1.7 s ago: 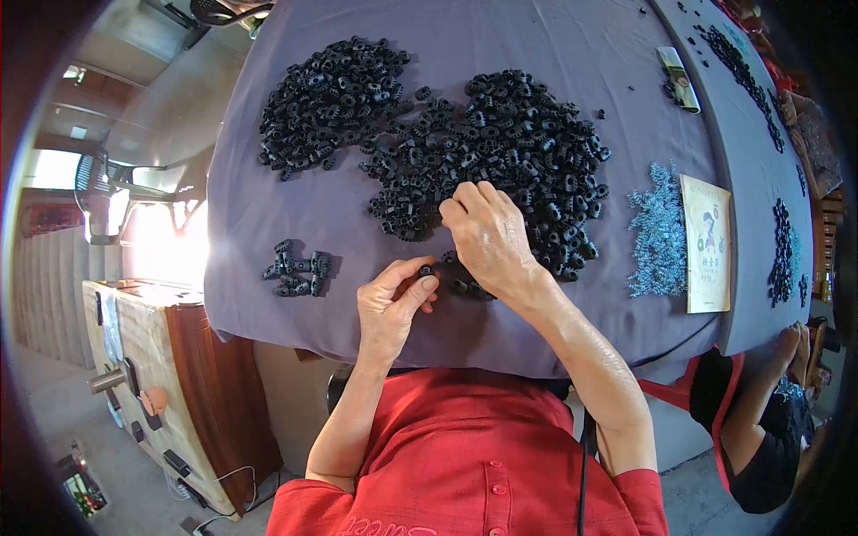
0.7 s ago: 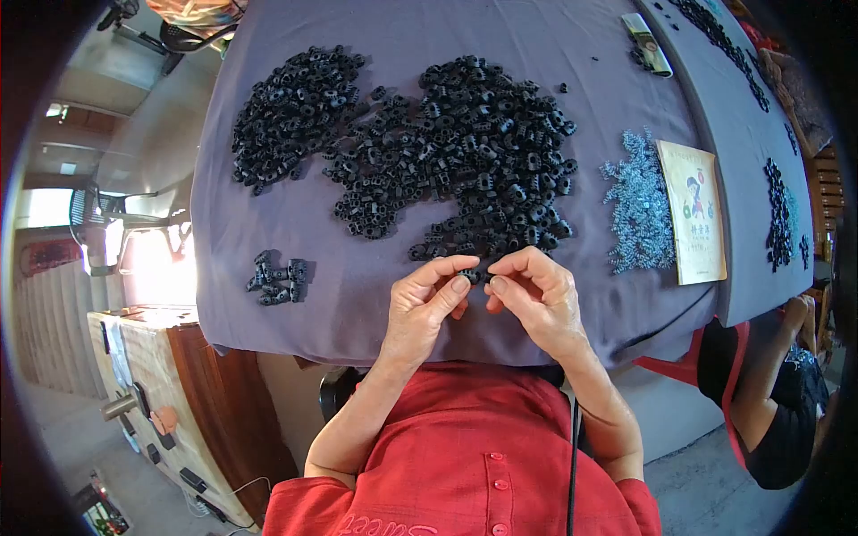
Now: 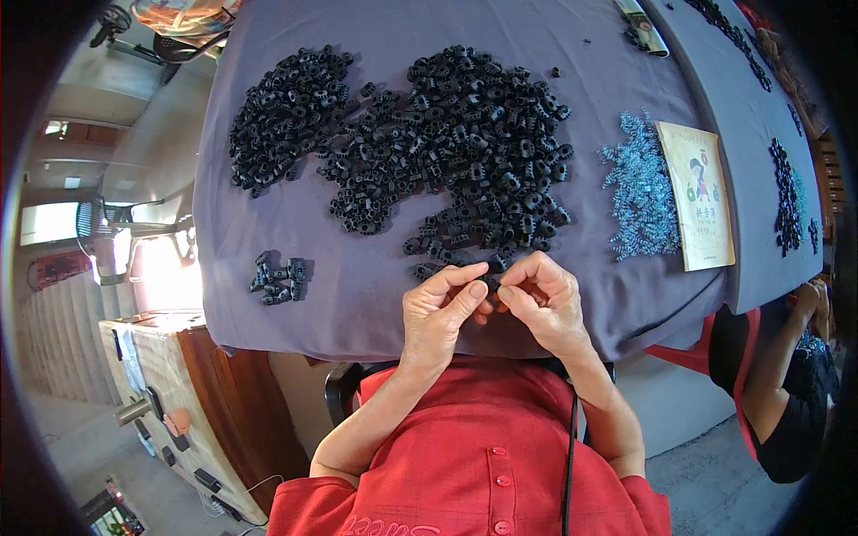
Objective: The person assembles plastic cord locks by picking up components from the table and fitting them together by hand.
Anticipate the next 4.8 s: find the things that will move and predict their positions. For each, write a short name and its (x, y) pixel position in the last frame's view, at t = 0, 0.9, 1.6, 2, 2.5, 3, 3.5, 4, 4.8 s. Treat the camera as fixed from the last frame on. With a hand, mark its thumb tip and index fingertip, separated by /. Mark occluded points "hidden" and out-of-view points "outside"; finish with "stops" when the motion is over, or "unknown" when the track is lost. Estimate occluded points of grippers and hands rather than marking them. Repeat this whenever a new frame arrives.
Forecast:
black plastic cord lock body: (488, 283) (492, 282) (488, 281) (490, 282) (490, 307) (487, 307) (489, 307) (487, 309) (391, 289)
left hand: (480, 287)/(485, 267) (486, 291)/(489, 268) (478, 289)/(479, 270) (486, 291)/(487, 272) (480, 297)/(474, 259) (475, 299)/(483, 262) (478, 302)/(483, 264) (473, 303)/(486, 281) (374, 283)/(387, 269)
right hand: (500, 290)/(506, 285) (503, 289)/(509, 287) (499, 290)/(505, 289) (501, 290)/(507, 289) (473, 323)/(471, 285) (467, 334)/(475, 294) (469, 331)/(478, 296) (536, 292)/(546, 264) (607, 206)/(605, 197)

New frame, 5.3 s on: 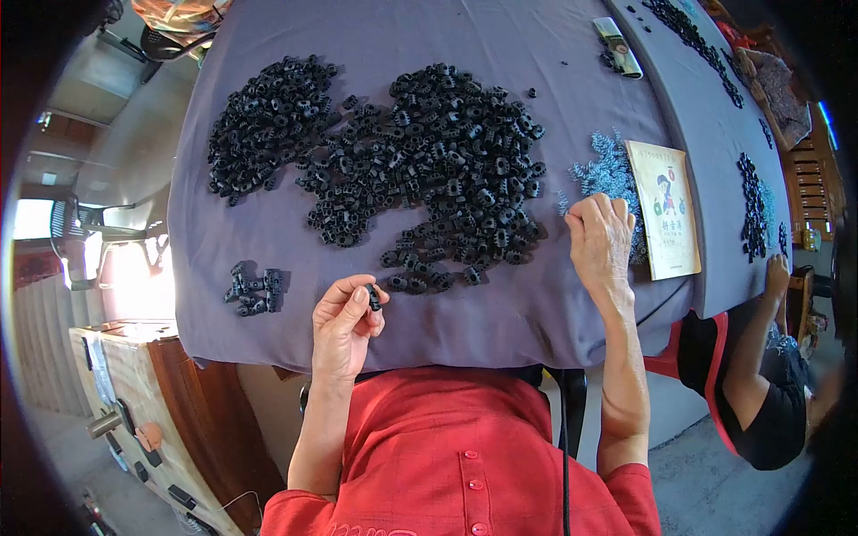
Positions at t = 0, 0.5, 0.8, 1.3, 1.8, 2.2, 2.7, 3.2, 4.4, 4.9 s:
black plastic cord lock body: (373, 297) (377, 296) (381, 287) (332, 285) (289, 284) stops
small bluish metal spring: hidden (583, 219) (570, 216) (542, 247) (538, 249) (533, 249) stops
left hand: (359, 291)/(368, 279) (361, 289)/(371, 278) (374, 298)/(373, 284) (293, 283)/(291, 273) (421, 268)/(414, 236) (463, 254)/(463, 224) (358, 227)/(346, 204) (334, 227)/(326, 206) (404, 217)/(407, 200) (420, 246)/(420, 227)
right hand: (573, 217)/(579, 215) (583, 221)/(583, 209) (583, 224)/(579, 217) (553, 251)/(548, 247) (549, 254)/(546, 248) (545, 254)/(543, 248) stops

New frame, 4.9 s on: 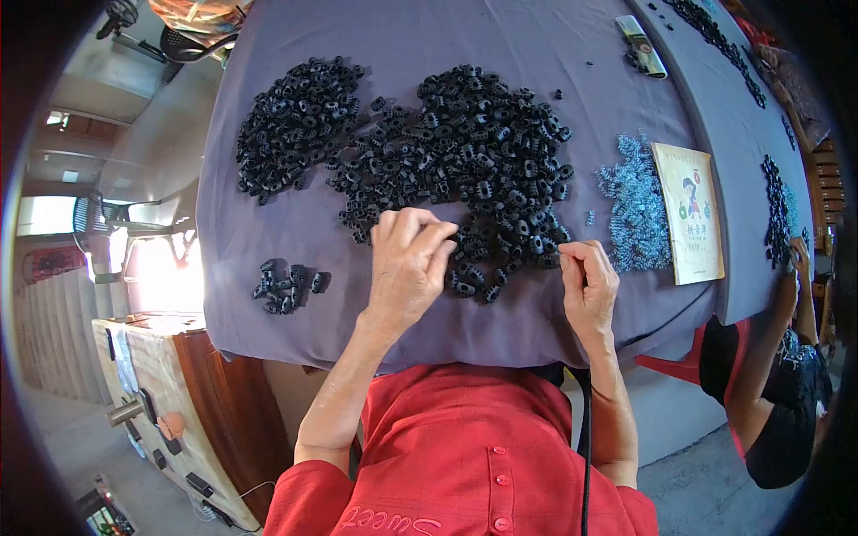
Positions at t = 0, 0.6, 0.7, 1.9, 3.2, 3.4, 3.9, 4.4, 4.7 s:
small bluish metal spring: (558, 249) (559, 250) (559, 251) (485, 283) hidden hidden hidden hidden hidden
black plastic cord lock body: hidden (431, 238) (428, 246) (482, 287) (425, 282) (423, 279) (502, 291) (515, 301) (511, 301)
black plastic cord lock plunger: hidden hidden hidden hidden hidden (429, 232) (522, 295) (523, 303) (518, 305)
left hand: (449, 248)/(450, 229) (430, 239)/(427, 234) (428, 254)/(424, 244) (477, 296)/(479, 279) (430, 291)/(425, 275) (426, 287)/(425, 271) (495, 297)/(507, 281) (507, 303)/(513, 291) (505, 299)/(511, 288)
right hand: (569, 255)/(568, 250) (569, 257)/(568, 250) (569, 256)/(569, 249) (501, 289)/(495, 280) (442, 237)/(444, 234) (442, 239)/(442, 230) (529, 300)/(526, 288) (530, 311)/(530, 300) (523, 314)/(527, 301)

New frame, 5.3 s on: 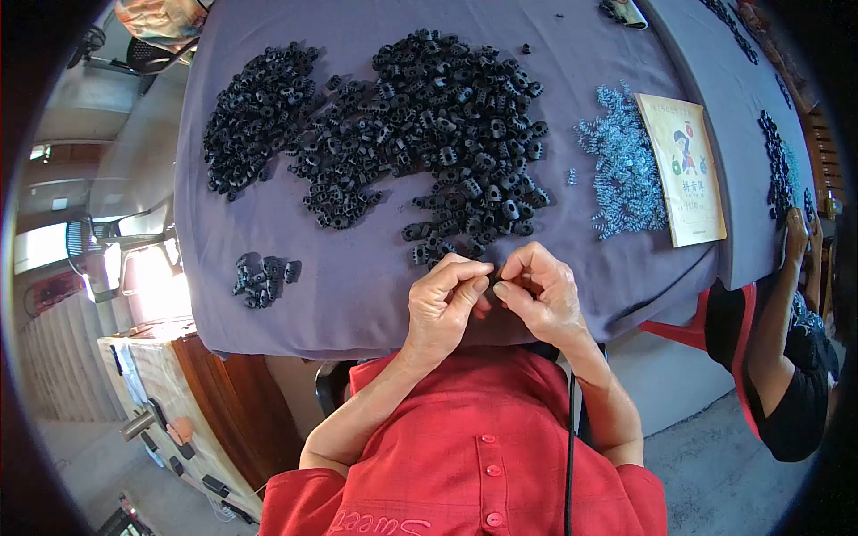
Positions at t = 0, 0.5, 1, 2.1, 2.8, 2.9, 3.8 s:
black plastic cord lock body: (491, 277) (481, 277) (491, 280) (494, 291) (471, 297) (428, 285) (299, 270)
small bluish metal spring: (572, 177) (572, 177) (572, 177) (572, 177) (571, 176) (570, 181) (557, 238)
left hand: (485, 280)/(491, 269) (474, 276)/(478, 260) (484, 279)/(488, 263) (484, 287)/(483, 249) (463, 288)/(474, 273) (427, 291)/(431, 271) (514, 264)/(522, 245)
right hand: (499, 285)/(510, 276) (495, 285)/(502, 274) (497, 281)/(515, 277) (474, 314)/(486, 278) (578, 182)/(581, 172) (573, 177)/(576, 167) (565, 241)/(558, 231)

